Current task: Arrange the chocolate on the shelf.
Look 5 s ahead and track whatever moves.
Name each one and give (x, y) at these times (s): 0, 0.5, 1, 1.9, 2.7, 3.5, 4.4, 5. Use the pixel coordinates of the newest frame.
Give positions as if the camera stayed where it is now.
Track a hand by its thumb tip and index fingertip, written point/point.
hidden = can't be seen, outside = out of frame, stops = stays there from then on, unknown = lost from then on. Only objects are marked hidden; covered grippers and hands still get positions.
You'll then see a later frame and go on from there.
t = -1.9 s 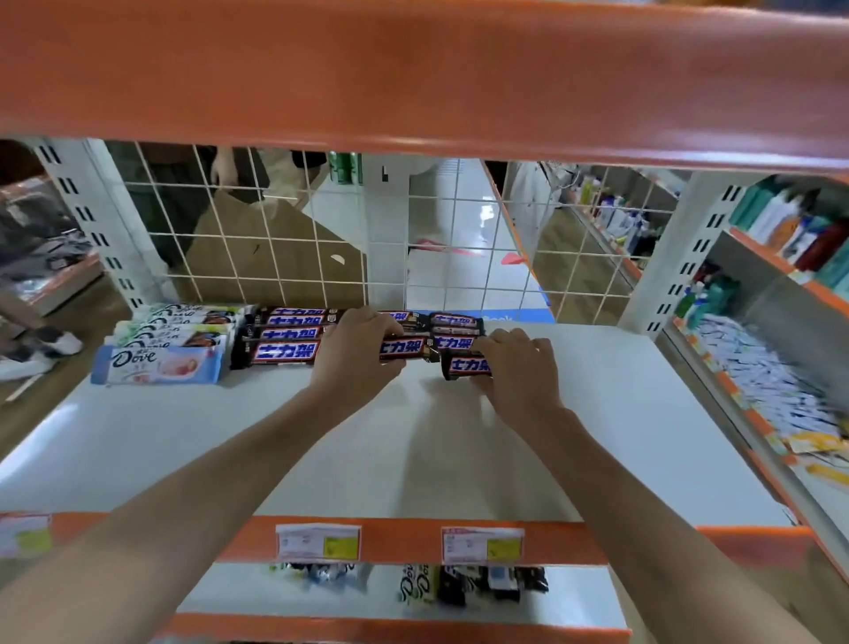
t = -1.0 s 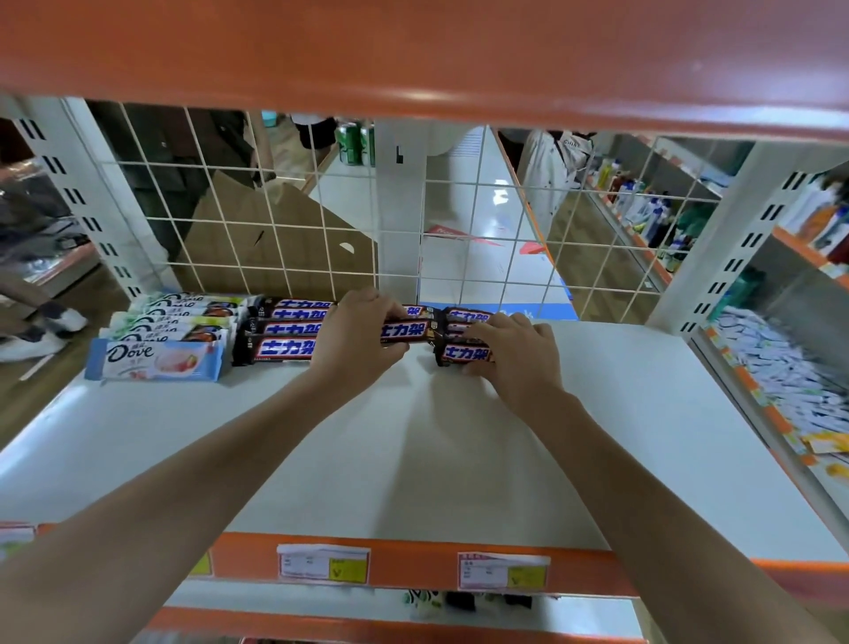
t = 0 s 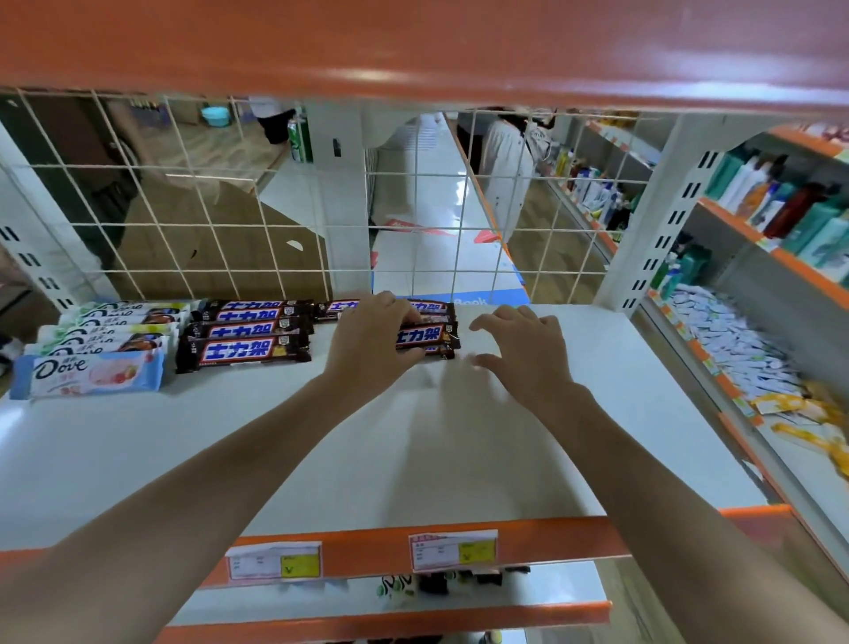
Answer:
small brown Snickers bar: (418, 336) (426, 358) stops
yellow Dove lemon bar: hidden hidden hidden (409, 557) (409, 557) (409, 557) (409, 557) (390, 568)
left hand: (422, 345)/(417, 319) (434, 363)/(422, 329) (426, 358)/(417, 328) (362, 537)/(352, 475) outside outside/(355, 619) (413, 601)/(383, 569) (367, 592)/(364, 551)
right hand: (468, 351)/(471, 319) (474, 349)/(475, 321) (470, 350)/(472, 318) (426, 527)/(409, 460) outside outside/(427, 611) (408, 593)/(403, 555) (395, 587)/(379, 552)

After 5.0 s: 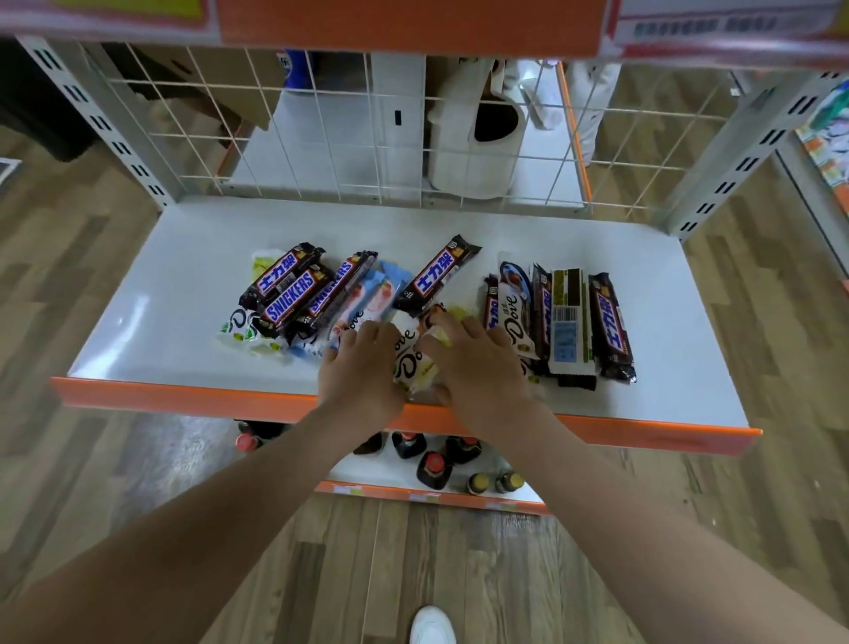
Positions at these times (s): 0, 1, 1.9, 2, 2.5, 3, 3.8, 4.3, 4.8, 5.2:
white and brown Dove hazelnut bar: (410, 348) (397, 337) (385, 336) (377, 332) (347, 335) (299, 392) hidden hidden hidden hidden
yellow Dove lemon bar: (432, 351) (424, 351) (415, 349) (409, 344) (430, 349) (418, 424) hidden hidden hidden outside
left hand: (398, 377)/(395, 329) (393, 361)/(388, 322) (389, 359)/(384, 316) (380, 355)/(374, 312) (351, 368)/(331, 343) (301, 436)/(301, 341) unknown
right hand: (438, 375)/(416, 330) (462, 369)/(434, 330) (453, 358)/(429, 320) (448, 355)/(425, 314) (466, 388)/(465, 332) (479, 479)/(494, 393) unknown

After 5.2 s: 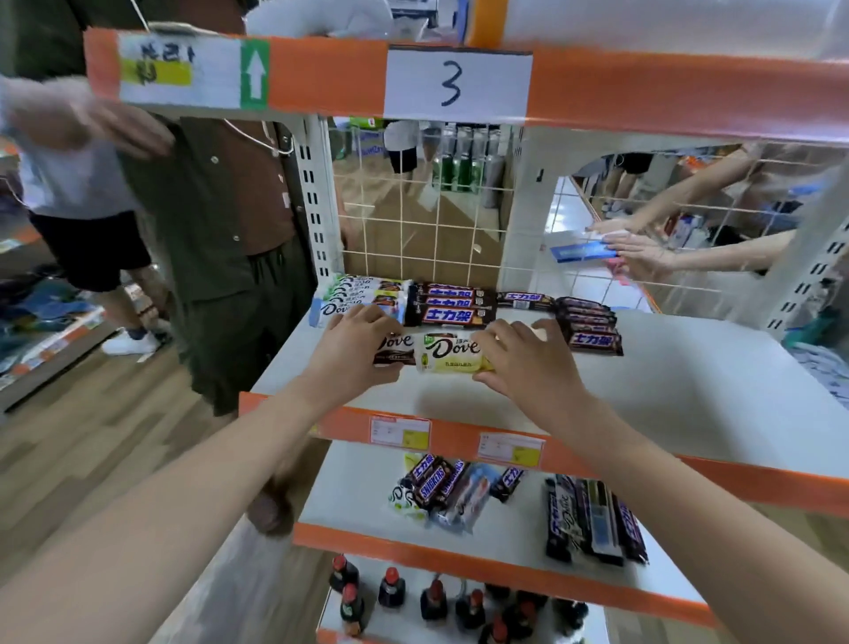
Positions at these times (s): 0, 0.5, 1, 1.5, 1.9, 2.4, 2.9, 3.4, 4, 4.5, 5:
white and brown Dove hazelnut bar: (398, 347) (368, 320) (351, 312) (346, 316) (328, 314) (341, 307) (341, 307) (341, 307) hidden hidden hidden
yellow Dove lemon bar: (458, 352) (427, 327) (410, 316) (403, 319) (379, 319) (345, 319) stops
left hand: (399, 365)/(400, 330) (364, 337)/(366, 307) (348, 324)/(351, 295) (349, 320)/(353, 299) (335, 326)/(336, 295) (315, 337)/(316, 291) (328, 334)/(333, 305) (327, 332)/(328, 300) (412, 347)/(411, 311) (497, 422)/(498, 381) (521, 479)/(515, 433)
right hand: (481, 382)/(489, 341) (447, 352)/(453, 316) (431, 336)/(433, 304) (419, 339)/(426, 308) (394, 343)/(401, 309) (361, 345)/(366, 316) (376, 349)/(381, 319) (378, 352)/(380, 324) (472, 351)/(482, 319) (578, 438)/(594, 405) (594, 479)/(606, 443)

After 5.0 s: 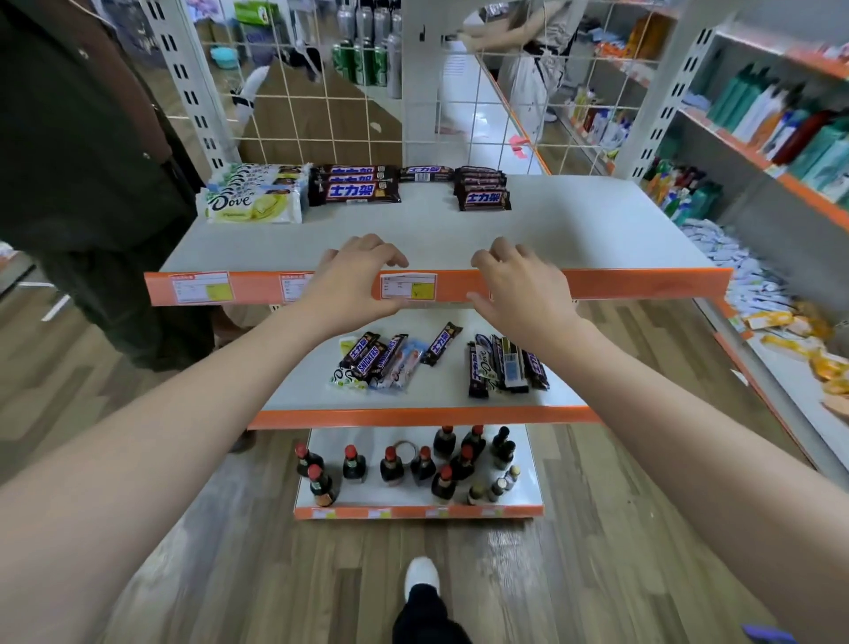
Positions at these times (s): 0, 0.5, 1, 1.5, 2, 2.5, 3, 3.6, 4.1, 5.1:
long brown Snickers bar: (475, 369) (475, 369) (475, 369) (475, 369) (475, 369) (475, 369) (474, 370) (449, 373) stops
white Dove dark chocolate bar: (486, 361) (486, 361) (486, 361) (486, 361) (486, 361) (486, 361) (484, 360) (454, 382) (452, 384) (470, 384)
left hand: (411, 296)/(406, 264) (446, 351)/(443, 317) (469, 416)/(467, 382) (457, 446)/(454, 419) (459, 420)/(456, 400) (479, 405)/(467, 388) (490, 391)/(470, 375) (434, 395)/(432, 377) (434, 393)/(432, 376) (442, 380)/(436, 370)
right hand: (469, 286)/(480, 259) (496, 345)/(509, 318) (513, 409)/(517, 386) (487, 435)/(490, 410) (469, 413)/(468, 393) (484, 397)/(483, 383) (491, 398)/(491, 383) (474, 392)/(460, 373) (465, 381)/(456, 365) (478, 386)/(485, 377)

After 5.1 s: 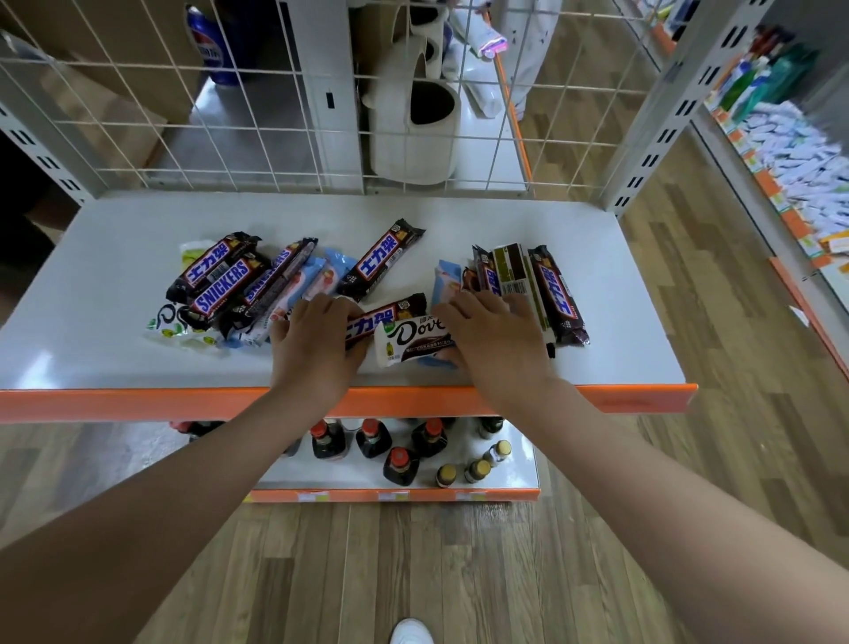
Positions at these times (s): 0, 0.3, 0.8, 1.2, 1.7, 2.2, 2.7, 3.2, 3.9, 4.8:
long brown Snickers bar: (379, 319) (366, 326) (325, 365) (235, 412) hidden hidden hidden outside outside outside
white Dove dark chocolate bar: (424, 337) (418, 345) (419, 386) (391, 480) hidden hidden hidden outside outside outside
left hand: (366, 330)/(358, 309) (352, 344)/(341, 320) (301, 389)/(294, 341) (166, 465)/(169, 363) unknown
right hand: (437, 344)/(454, 325) (455, 364)/(450, 332) (469, 407)/(472, 345) (462, 508)/(492, 411) unknown

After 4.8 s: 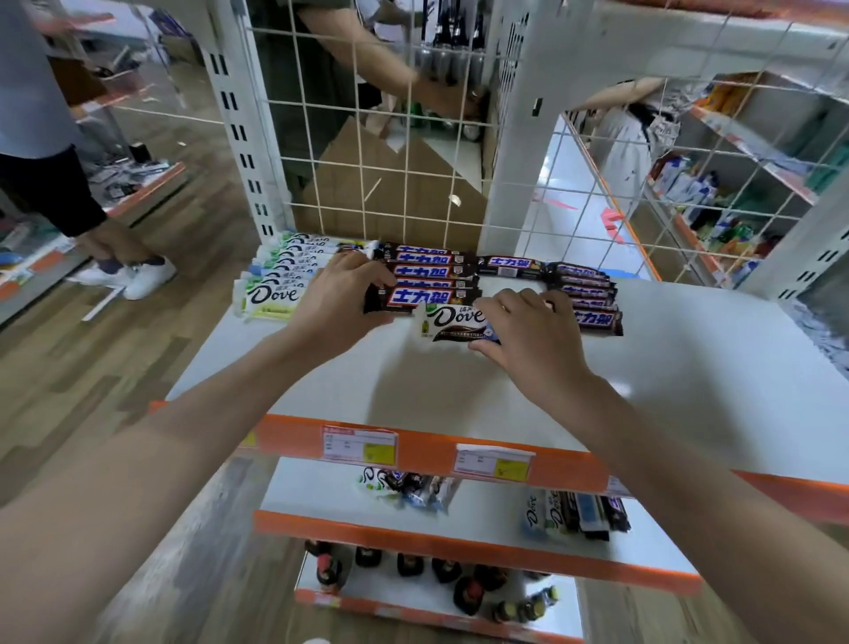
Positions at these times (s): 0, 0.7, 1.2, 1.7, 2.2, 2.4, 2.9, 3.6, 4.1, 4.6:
white Dove dark chocolate bar: (464, 321) (319, 315) (286, 313) (276, 313) (292, 318) (292, 318) (292, 318) (292, 318) hidden hidden
left hand: (392, 315)/(390, 278) (252, 312)/(255, 279) (229, 302)/(235, 273) (236, 301)/(244, 272) (311, 320)/(318, 296) (357, 349)/(364, 319) (492, 459)/(499, 419) outside/(535, 599) outside/(493, 609) (478, 585)/(478, 556)
right hand: (478, 353)/(491, 314) (333, 340)/(344, 307) (311, 342)/(307, 311) (316, 332)/(303, 308) (386, 356)/(400, 326) (433, 371)/(450, 339) (580, 473)/(597, 446) outside/(626, 617) (554, 643)/(571, 620) (516, 601)/(527, 576)

